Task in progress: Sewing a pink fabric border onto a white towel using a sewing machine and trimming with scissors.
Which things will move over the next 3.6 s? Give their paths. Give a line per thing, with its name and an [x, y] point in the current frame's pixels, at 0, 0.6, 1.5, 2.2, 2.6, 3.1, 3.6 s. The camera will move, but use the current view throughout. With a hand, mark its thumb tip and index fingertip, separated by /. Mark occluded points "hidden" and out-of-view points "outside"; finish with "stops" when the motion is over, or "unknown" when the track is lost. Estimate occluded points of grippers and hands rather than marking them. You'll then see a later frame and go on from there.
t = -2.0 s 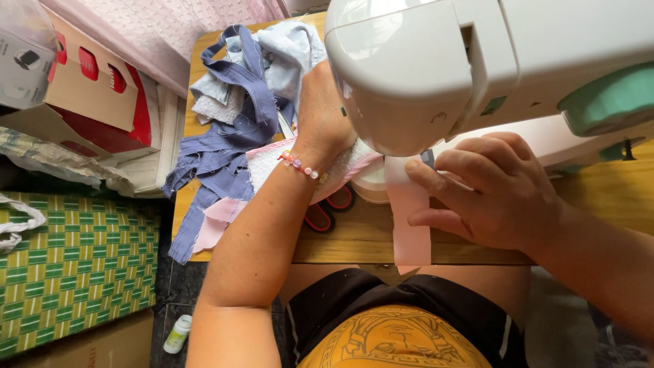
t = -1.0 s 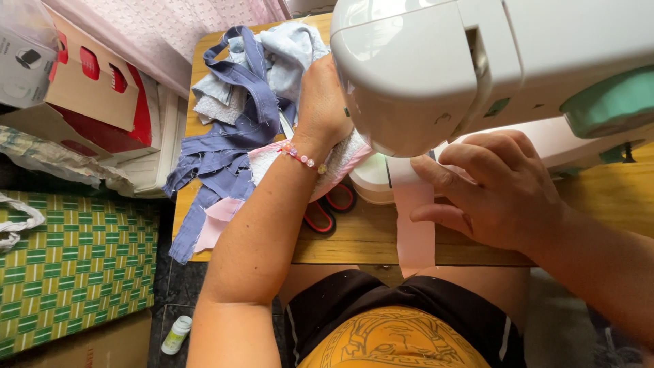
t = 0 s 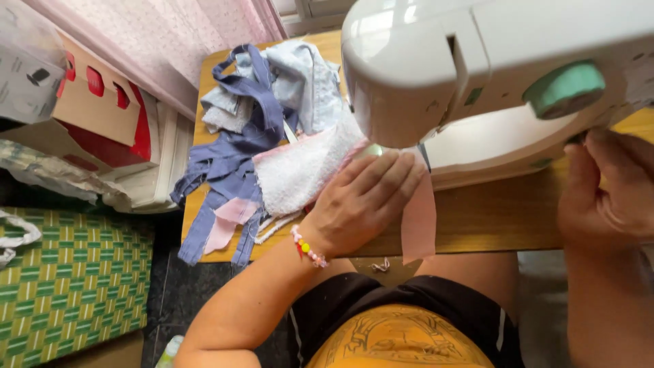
white towel with pink border: [312, 164] [315, 160] [313, 160] [312, 160] [312, 160] [338, 139] [343, 162]
pink fabric strip: [419, 215] [420, 216] [415, 220] [413, 224] [412, 225] [400, 210] [400, 210]
left hand: [402, 187]/[423, 167] [413, 189]/[426, 174] [419, 194]/[421, 181] [428, 198]/[420, 186] [420, 200]/[419, 190] [307, 138]/[332, 114] [376, 92]/[373, 85]
right hand: [579, 145]/[595, 136] [576, 153]/[585, 152] [578, 152]/[592, 147] [580, 152]/[591, 147] [578, 148]/[589, 144] [564, 181]/[571, 163] [468, 99]/[469, 106]

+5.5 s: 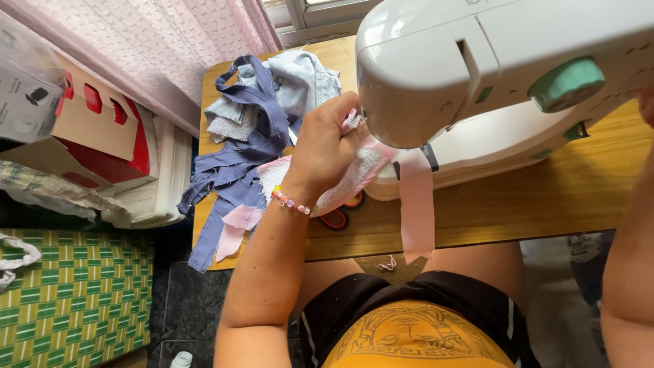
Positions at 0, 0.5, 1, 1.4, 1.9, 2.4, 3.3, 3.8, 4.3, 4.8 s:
white towel with pink border: [358, 172] [343, 181] [281, 185] [251, 199] [258, 206] [264, 197] [259, 196] [264, 193] stops
red and black scissors: [329, 210] [329, 210] [329, 210] [297, 175] [348, 215] [364, 215] [306, 205] [294, 200] [288, 204] [299, 211]
pink fabric strip: [416, 204] [408, 207] [343, 201] [299, 220] stops
left hand: [363, 123]/[360, 122] [373, 144]/[366, 137] [301, 146]/[297, 144] [272, 174]/[267, 176] [271, 180]/[278, 179] [276, 173]/[276, 174] [270, 174]/[276, 171] [275, 169]/[278, 168] [273, 165]/[275, 167] [272, 165]/[276, 163]

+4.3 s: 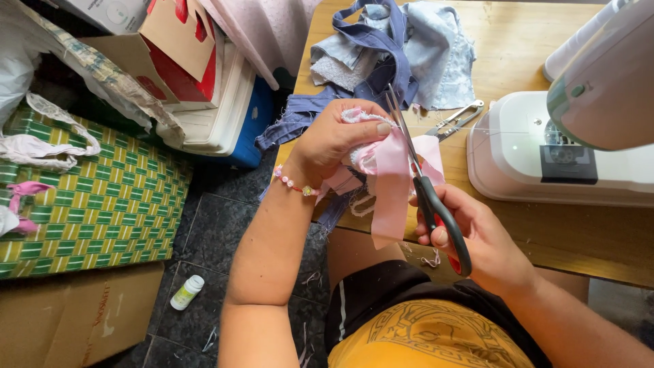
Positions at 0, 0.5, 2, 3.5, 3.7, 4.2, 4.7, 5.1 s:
white towel with pink border: [368, 156] [368, 157] [408, 169] [403, 170] [410, 172] [414, 175] [415, 174] [407, 172]
red and black scissors: [420, 179] [421, 190] [462, 214] [457, 227] [457, 221] [458, 218] [453, 205] [449, 195]
pink fabric strip: [391, 194] [391, 196] [415, 231] stops
left hand: [392, 130]/[391, 132] [390, 129]/[392, 129] [408, 144]/[411, 134] [426, 145]/[414, 154] [432, 147]/[423, 159] [437, 152]/[431, 160] [440, 152]/[438, 163] [431, 147]/[425, 155]
right hand: [430, 232]/[410, 204] [424, 240]/[416, 220] [469, 276]/[443, 237] [468, 289]/[441, 243] [466, 279]/[442, 239] [459, 270]/[447, 243] [458, 258]/[440, 230] [460, 248]/[434, 220]

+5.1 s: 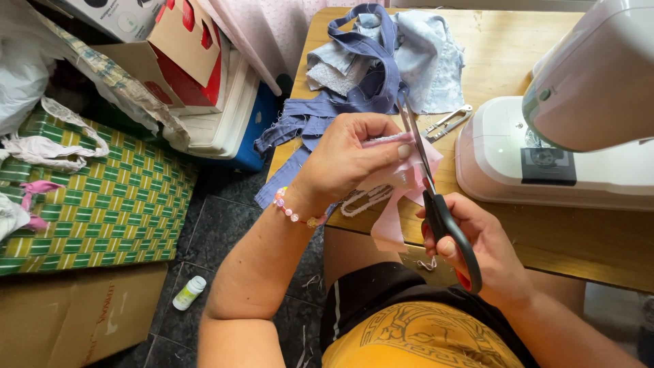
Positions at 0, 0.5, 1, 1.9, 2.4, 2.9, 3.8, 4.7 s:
white towel with pink border: [391, 171] [385, 159] [336, 116] [402, 168] [429, 185] [401, 94] [383, 177] [385, 177]
red and black scissors: [430, 192] [430, 167] [408, 111] [407, 97] stops
left hand: [413, 147]/[408, 154] [397, 135]/[398, 132] [277, 52]/[297, 59] [423, 137]/[414, 106] [391, 201]/[413, 137] [315, 109]/[336, 81] [374, 253]/[379, 244] [402, 254]/[399, 239]
right hand: [441, 243]/[420, 218] [419, 210]/[447, 186] [411, 146]/[435, 143] [414, 161]/[424, 123] [459, 170]/[489, 146] [480, 110]/[451, 95] [420, 247]/[422, 244] [424, 238]/[434, 243]

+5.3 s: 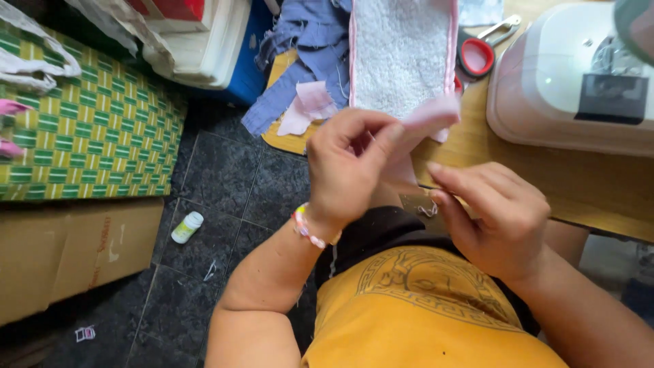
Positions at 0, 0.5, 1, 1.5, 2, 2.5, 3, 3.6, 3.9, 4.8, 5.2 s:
white towel with pink border: [403, 66] [414, 12] [436, 124] [489, 142] [524, 166] [529, 172] [530, 176] [519, 172] [514, 167] [505, 152] [509, 146]
left hand: [396, 126]/[394, 129] [413, 80]/[401, 58] outside [509, 79]/[510, 81] [554, 124]/[566, 113] [582, 113]/[554, 127] [579, 120]/[563, 132] [554, 112]/[548, 124] [549, 106]/[543, 122] [547, 83]/[523, 109] [550, 75]/[525, 98]
right hand: [439, 191]/[436, 172] [432, 78]/[437, 48] [556, 21]/[555, 8] [560, 115]/[540, 92] [540, 117]/[550, 109] [550, 121]/[558, 106] [550, 130]/[558, 113] [574, 116]/[572, 126] [559, 121]/[569, 121] [535, 132]/[574, 117] [567, 134]/[555, 129]

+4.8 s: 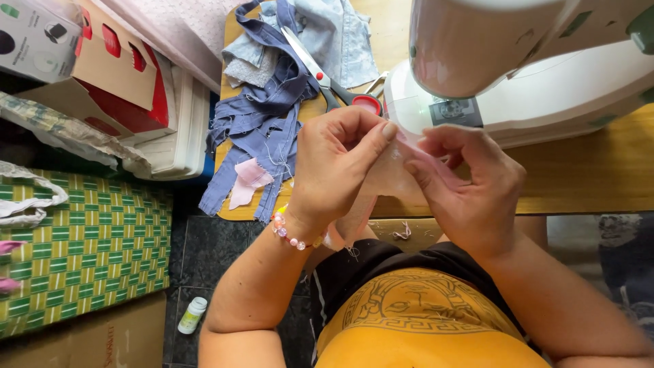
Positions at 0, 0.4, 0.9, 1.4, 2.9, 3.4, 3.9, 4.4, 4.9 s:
white towel with pink border: [390, 179] [388, 174] [392, 175] [397, 178] [425, 184] [428, 169] [446, 176] [456, 171] [452, 164]
left hand: [393, 125]/[387, 146] [392, 119]/[386, 137] [399, 119]/[402, 139] [398, 121]/[400, 137] [431, 120]/[427, 130] [435, 107]/[409, 86] [431, 154]/[447, 122] [453, 138]/[464, 114] [476, 177]/[471, 105]
right hand: [409, 157]/[430, 139] [422, 155]/[412, 154] [420, 159]/[412, 157] [425, 154]/[418, 160] [442, 149]/[451, 151] [448, 135]/[446, 122] [451, 132]/[446, 121] [470, 125]/[464, 114] [469, 129]/[462, 121]

